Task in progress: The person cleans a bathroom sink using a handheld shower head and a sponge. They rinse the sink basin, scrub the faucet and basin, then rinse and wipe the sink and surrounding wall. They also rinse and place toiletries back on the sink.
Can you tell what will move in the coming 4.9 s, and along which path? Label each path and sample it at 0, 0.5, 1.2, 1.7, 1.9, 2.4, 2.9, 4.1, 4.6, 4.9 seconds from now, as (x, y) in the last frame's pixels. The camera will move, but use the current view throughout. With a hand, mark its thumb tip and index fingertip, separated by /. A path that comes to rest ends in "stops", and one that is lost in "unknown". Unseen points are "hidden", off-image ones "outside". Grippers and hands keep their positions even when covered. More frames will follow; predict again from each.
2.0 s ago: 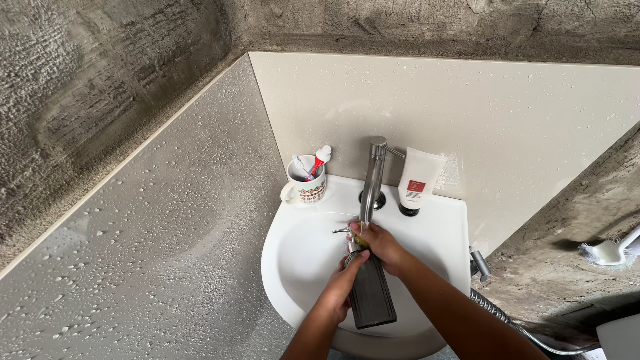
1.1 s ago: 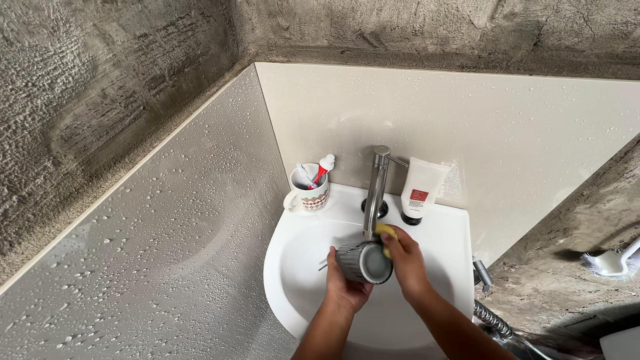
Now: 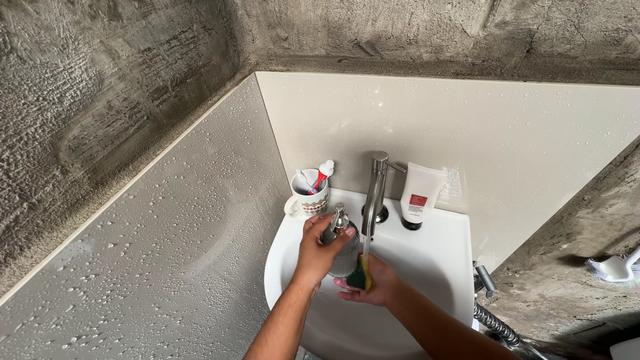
gray ribbed soap dispenser: (342, 248) (352, 204) (346, 199) stops
yellow and green sponge: (360, 274) (357, 277) (363, 268) (365, 282) stops
left hand: (352, 231)/(343, 217) (363, 187)/(350, 174) (353, 226)/(333, 217) (352, 223)/(331, 212) (353, 220)/(330, 212) (318, 214)/(277, 205) (313, 205)/(285, 185) (293, 193)/(278, 187) (354, 188)/(359, 144) (349, 158)/(348, 166)
right hand: (356, 251)/(343, 261) (358, 251)/(348, 263) (359, 249)/(358, 263) (363, 250)/(361, 268) (362, 249)/(361, 268) (361, 249)/(364, 268) (364, 246)/(367, 265) (367, 242)/(366, 264) (357, 248)/(365, 266) (359, 248)/(367, 267)

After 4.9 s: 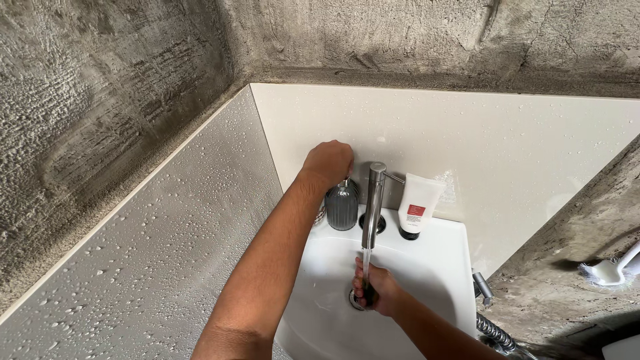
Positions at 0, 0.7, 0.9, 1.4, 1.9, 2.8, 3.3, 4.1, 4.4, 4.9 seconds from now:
yellow and green sponge: (368, 291) (361, 287) (364, 291) (399, 268) (436, 245) (432, 242) stops
left hand: (346, 166)/(345, 173) (354, 177)/(344, 166) (369, 187)/(362, 183) (359, 279)/(364, 283) (362, 281)/(365, 278) (349, 287)/(350, 282) (367, 254)/(379, 254) outside outside outside
right hand: (357, 257)/(365, 276) (353, 257)/(353, 272) (356, 251)/(361, 280) (362, 260)/(365, 283) (432, 256)/(444, 227) (388, 200)/(391, 191) (370, 231)/(378, 233) outside outside outside

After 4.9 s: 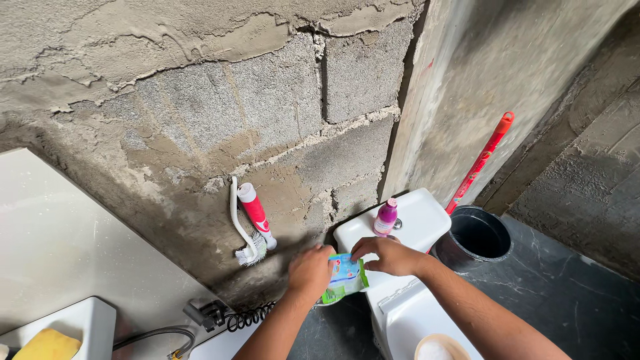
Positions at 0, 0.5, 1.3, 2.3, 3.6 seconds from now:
green detergent pouch: (342, 277) (270, 324) outside hidden hidden
small purple bottle: (385, 217) (394, 223) outside (409, 268) (466, 208)
left hand: (333, 264)/(329, 260) (258, 327)/(253, 315) outside (242, 334)/(237, 319) outside
right hand: (368, 270)/(356, 261) (380, 231)/(398, 210) outside (415, 285)/(425, 265) (465, 225)/(486, 208)

